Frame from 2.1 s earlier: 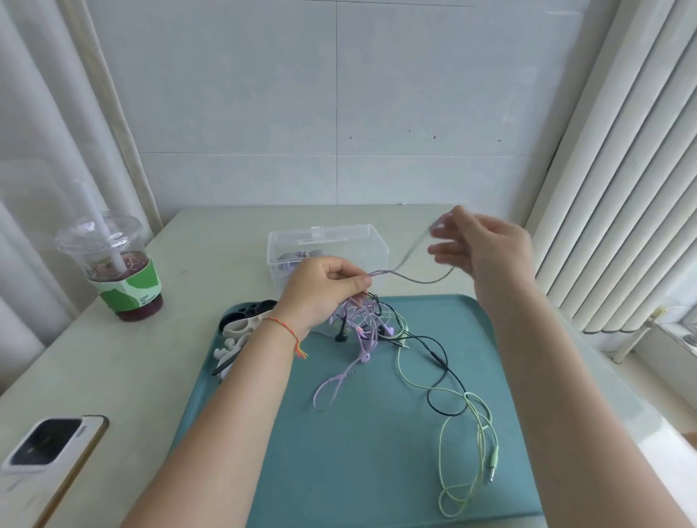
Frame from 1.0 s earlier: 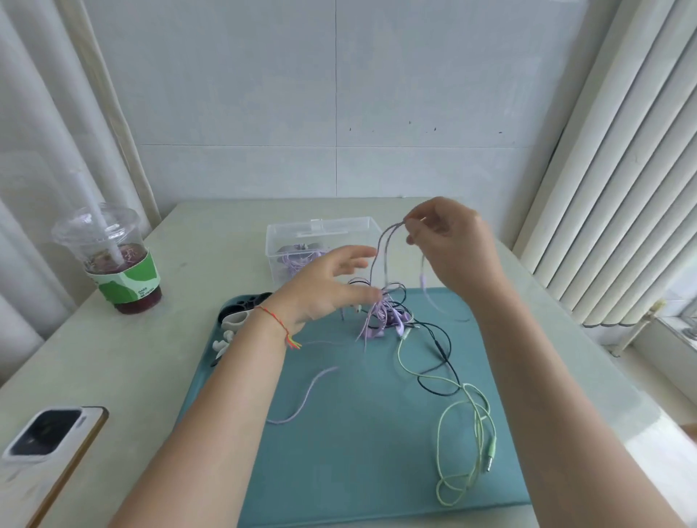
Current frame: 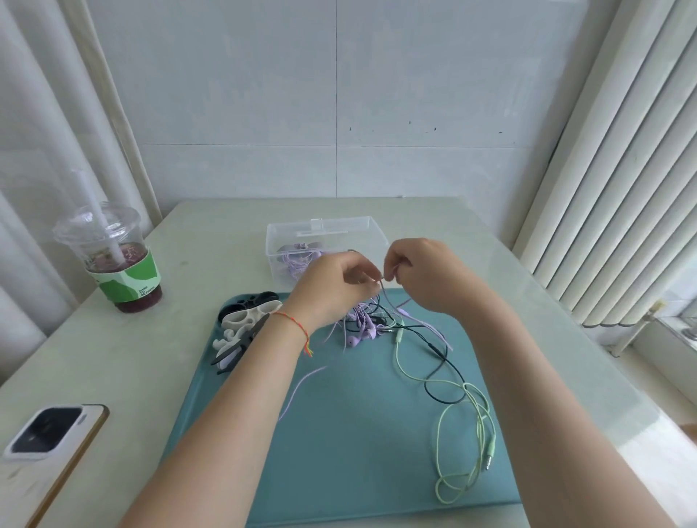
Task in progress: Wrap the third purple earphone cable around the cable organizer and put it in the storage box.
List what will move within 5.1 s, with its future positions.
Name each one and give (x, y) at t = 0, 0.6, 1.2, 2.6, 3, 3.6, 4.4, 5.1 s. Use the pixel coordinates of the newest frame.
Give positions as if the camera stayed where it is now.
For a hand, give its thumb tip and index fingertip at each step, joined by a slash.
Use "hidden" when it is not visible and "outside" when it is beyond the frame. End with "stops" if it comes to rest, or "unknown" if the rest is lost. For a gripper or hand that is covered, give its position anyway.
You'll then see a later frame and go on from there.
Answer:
purple earphones tangled with black and green cables: (363, 319) (383, 318) (402, 313) (385, 320) (380, 314) (379, 317) (382, 318) (374, 310)
left hand: (375, 286)/(381, 279) (383, 277)/(382, 264) (366, 318)/(361, 307) (376, 262)/(375, 267) (374, 291)/(377, 290) (365, 279)/(371, 292) (364, 291)/(388, 276) (374, 274)/(369, 282)
right hand: (410, 262)/(386, 272) (390, 252)/(393, 271) (417, 250)/(447, 275) (402, 251)/(373, 236) (415, 207)/(403, 205) (360, 268)/(361, 240) (390, 243)/(389, 238) (398, 236)/(463, 170)

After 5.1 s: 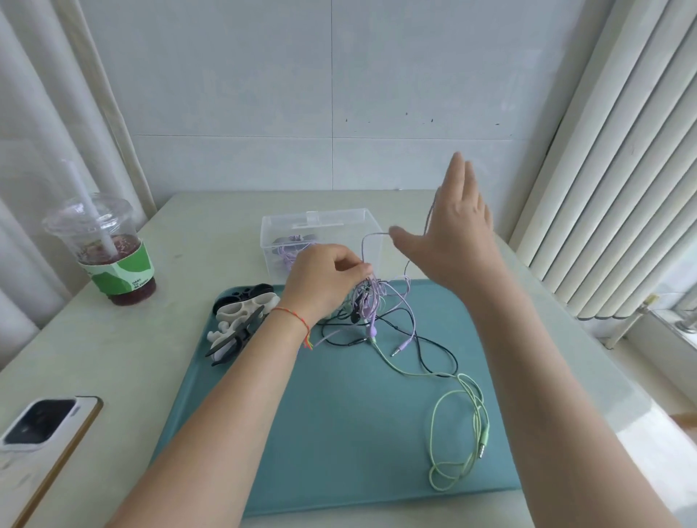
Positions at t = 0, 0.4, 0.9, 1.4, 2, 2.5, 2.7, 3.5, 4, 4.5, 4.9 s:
purple earphones tangled with black and green cables: (369, 302) (380, 309) (382, 307) (374, 313) (370, 310) (367, 310) (367, 308) (368, 309) (374, 318) (375, 316) (365, 301)
left hand: (370, 265)/(364, 273) (380, 272)/(370, 282) (365, 283)/(372, 282) (363, 289)/(374, 273) (365, 234)/(377, 245) (254, 244)/(255, 242) (290, 228)/(282, 240) (340, 232)/(356, 238) (305, 210)/(316, 217) (394, 270)/(391, 273) (358, 239)/(366, 245)
right hand: (393, 227)/(459, 160) (380, 264)/(379, 273) (388, 242)/(388, 244) (451, 180)/(448, 182) (425, 247)/(432, 262) (418, 258)/(405, 264) (409, 238)/(411, 274) (378, 241)/(385, 232) (387, 260)/(381, 261) (413, 202)/(407, 204) (388, 246)/(372, 255)

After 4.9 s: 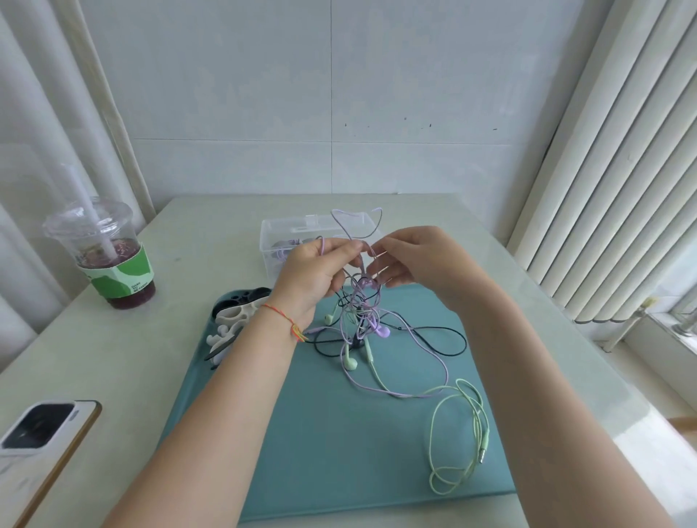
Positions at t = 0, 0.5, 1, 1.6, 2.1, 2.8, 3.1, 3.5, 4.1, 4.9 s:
purple earphones tangled with black and green cables: (364, 305) (365, 303) (374, 304) (365, 298) (369, 303) (370, 307) (374, 313) (369, 310) (389, 316) (377, 284)
left hand: (358, 243)/(365, 249) (357, 245)/(364, 247) (359, 240)/(364, 248) (325, 227)/(339, 225) (372, 249)/(373, 254) (338, 252)/(354, 244) (376, 288)/(376, 287) (382, 276)/(372, 276) (378, 295)/(381, 282) (367, 295)/(362, 284)
right hand: (387, 251)/(371, 259) (361, 252)/(371, 259) (383, 251)/(378, 244) (386, 266)/(369, 269) (365, 254)/(374, 262) (396, 218)/(396, 223) (438, 197)/(433, 199) (399, 238)/(400, 234) (404, 272)/(394, 277) (408, 228)/(397, 231)

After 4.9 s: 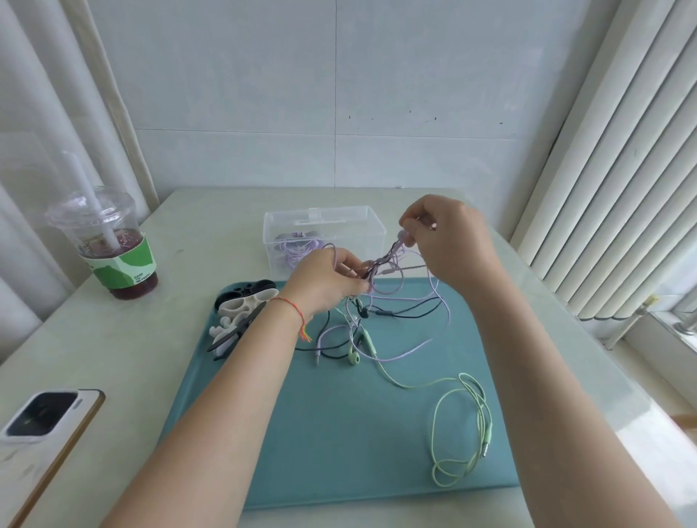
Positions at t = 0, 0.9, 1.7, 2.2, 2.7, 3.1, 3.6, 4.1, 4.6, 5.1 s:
purple earphones tangled with black and green cables: (381, 278) (376, 300) (378, 289) (374, 300) (371, 290) (371, 285) (373, 279) (371, 279) (364, 282) (367, 291)
left hand: (371, 288)/(366, 277) (369, 287)/(370, 286) (362, 289)/(373, 284) (378, 277)/(375, 280) (347, 244)/(359, 260) (372, 268)/(372, 260) (361, 246)/(364, 239) (360, 241)/(367, 237) (357, 242)/(364, 237) (379, 255)/(372, 254)
right hand: (413, 221)/(402, 224) (407, 264)/(395, 270) (397, 247)/(398, 248) (386, 261)/(382, 266) (390, 253)/(394, 257) (389, 241)/(387, 245) (394, 249)/(390, 244) (383, 239)/(393, 242) (379, 241)/(386, 236) (376, 250)/(377, 248)

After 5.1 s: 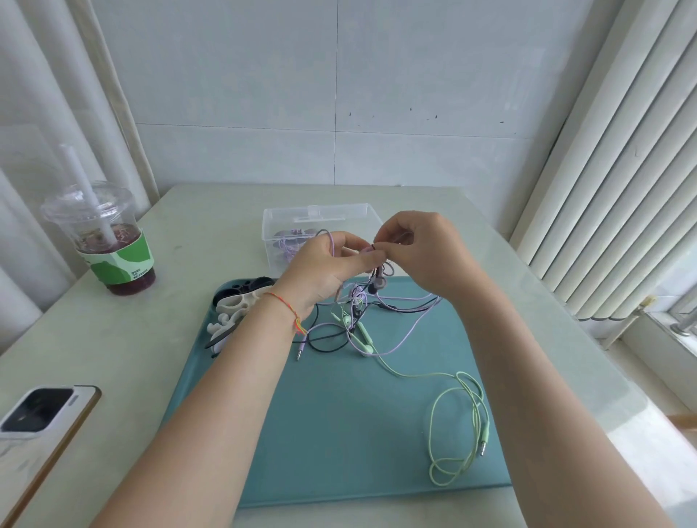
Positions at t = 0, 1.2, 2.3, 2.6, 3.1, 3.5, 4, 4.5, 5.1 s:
left hand: (379, 253)/(373, 252) (371, 250)/(370, 254) (368, 239)/(362, 256) (358, 245)/(356, 252) (366, 245)/(371, 255) (354, 248)/(355, 259) (366, 251)/(368, 252) (382, 278)/(366, 270) (383, 280)/(383, 264)
right hand: (376, 247)/(378, 246) (393, 241)/(388, 244) (387, 231)/(381, 231) (385, 233)/(378, 235) (390, 229)/(380, 225) (404, 236)/(396, 250) (384, 250)/(380, 253) (396, 235)/(395, 241) (406, 231)/(408, 235)

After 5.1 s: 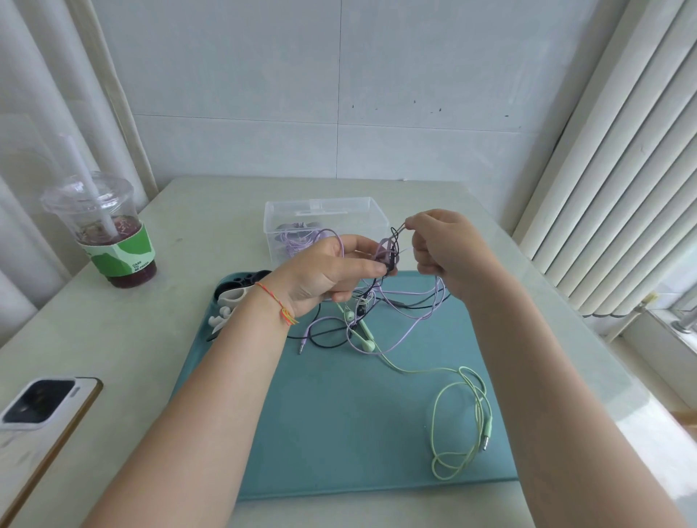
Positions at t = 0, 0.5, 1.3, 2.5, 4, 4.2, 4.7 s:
purple earphones tangled with black and green cables: (377, 283) (371, 283) (370, 280) (367, 290) (370, 288) (368, 295) (365, 307)
left hand: (386, 274)/(386, 257) (380, 249)/(380, 248) (372, 238)/(373, 251) (383, 275)/(380, 261) (368, 231)/(368, 249) (377, 254)/(368, 254) (349, 250)/(345, 298)
right hand: (409, 225)/(411, 229) (402, 234)/(395, 240) (375, 234)/(380, 246) (381, 230)/(382, 243) (422, 233)/(396, 229) (428, 228)/(400, 222) (442, 257)/(445, 255)

